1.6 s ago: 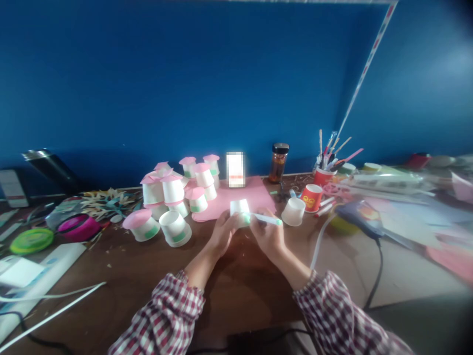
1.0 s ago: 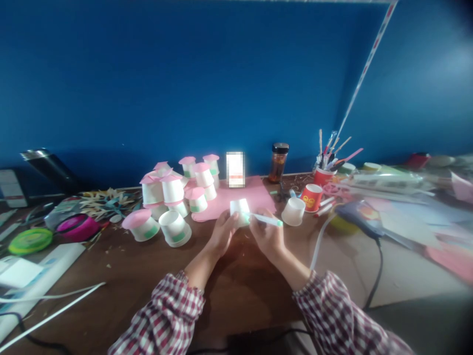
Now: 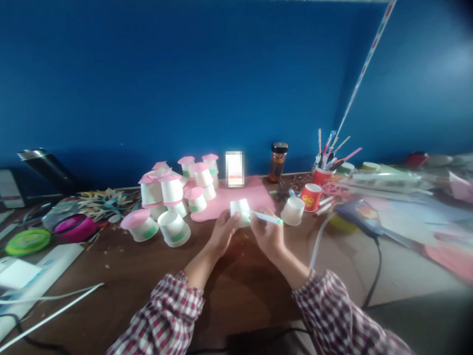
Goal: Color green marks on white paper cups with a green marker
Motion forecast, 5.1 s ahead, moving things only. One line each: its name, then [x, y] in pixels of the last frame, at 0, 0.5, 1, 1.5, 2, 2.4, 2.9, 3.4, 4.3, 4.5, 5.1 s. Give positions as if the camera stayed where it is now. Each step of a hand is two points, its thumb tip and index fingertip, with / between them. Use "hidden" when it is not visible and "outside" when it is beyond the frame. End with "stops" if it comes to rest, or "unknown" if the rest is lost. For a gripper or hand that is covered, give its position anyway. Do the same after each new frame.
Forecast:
white paper cup with green marks: [239, 211] [239, 211] [240, 211] [240, 211] [238, 211] [238, 210] [234, 209] [229, 208] [233, 205] stops
green marker with white barrel: [267, 217] [264, 217] [265, 218] [264, 217] [263, 218] [265, 217] [270, 214] [265, 219] [256, 224] [256, 224] [254, 237]
left hand: [238, 213]/[240, 211] [237, 213]/[238, 212] [239, 213]/[239, 211] [239, 213]/[238, 211] [238, 213]/[238, 212] [237, 212]/[238, 212] [227, 208]/[233, 209] [214, 204]/[231, 207] [220, 206]/[233, 209] [229, 210]/[235, 209] [230, 209]/[233, 212]
right hand: [253, 214]/[252, 215] [251, 216]/[251, 217] [251, 215]/[250, 214] [250, 216]/[250, 215] [249, 217]/[249, 218] [251, 215]/[251, 217] [258, 211]/[256, 211] [253, 214]/[251, 212] [249, 219]/[246, 211] [248, 219]/[245, 212] [245, 231]/[238, 216]

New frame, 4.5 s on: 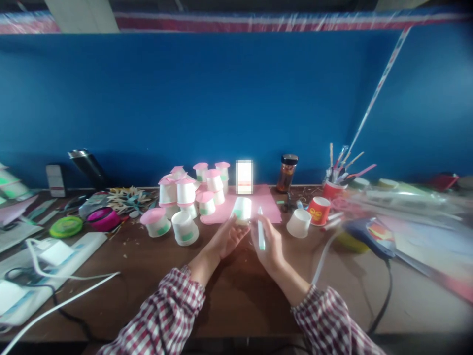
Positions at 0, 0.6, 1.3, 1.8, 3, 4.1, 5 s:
white paper cup with green marks: [242, 210] [240, 211] [235, 204] [232, 203] [239, 208] stops
green marker with white barrel: [261, 231] [258, 243] [266, 216] stops
left hand: [237, 215]/[242, 215] [237, 215]/[239, 217] [231, 210]/[233, 214] [227, 208]/[233, 213] [237, 214]/[241, 212] stops
right hand: [254, 226]/[251, 218] [250, 236]/[244, 221] [254, 213]/[255, 212] [259, 212]/[257, 216] [256, 216]/[255, 221] stops

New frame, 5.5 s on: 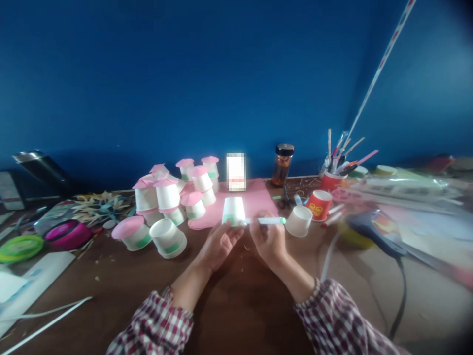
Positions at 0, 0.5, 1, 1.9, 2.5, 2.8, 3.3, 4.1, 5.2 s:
white paper cup with green marks: [234, 212] [234, 211] [234, 211] [233, 211] [233, 211] [232, 212] [226, 212] [221, 207] [154, 223]
green marker with white barrel: [266, 221] [268, 219] [269, 219] [270, 217] [272, 216] [271, 216] [278, 213] [257, 224] [256, 225]
left hand: [230, 218]/[236, 214] [231, 220]/[238, 214] [231, 220]/[239, 215] [227, 218]/[237, 217] [226, 218]/[237, 217] [224, 217]/[235, 216] [218, 216]/[234, 215] [215, 217]/[221, 216] [162, 236]/[143, 229]
right hand: [254, 219]/[253, 223] [255, 218]/[254, 222] [256, 217]/[255, 220] [257, 216]/[256, 219] [260, 215]/[257, 219] [259, 216]/[257, 221] [267, 211]/[264, 214] [252, 218]/[247, 213] [248, 222]/[246, 214]

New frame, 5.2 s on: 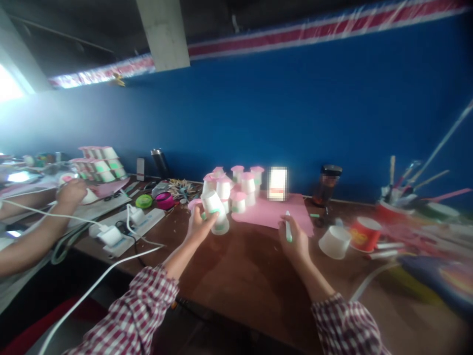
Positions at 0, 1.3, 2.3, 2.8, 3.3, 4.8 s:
white paper cup with green marks: [214, 205] [218, 216] stops
white paper cup: [335, 242] [345, 234] [262, 208] [276, 215] [267, 216] [270, 222]
green marker with white barrel: [288, 229] [278, 229] [301, 226] [297, 226] stops
left hand: [218, 214]/[208, 206] [354, 247]/[360, 231] [262, 209]/[259, 201] [271, 214]/[268, 208] [261, 209]/[268, 210] [262, 210]/[273, 213]
right hand: [282, 224]/[280, 218] [281, 221]/[277, 215] [295, 217]/[293, 212] [288, 220]/[289, 219] [292, 219]/[288, 215] [281, 223]/[281, 226]

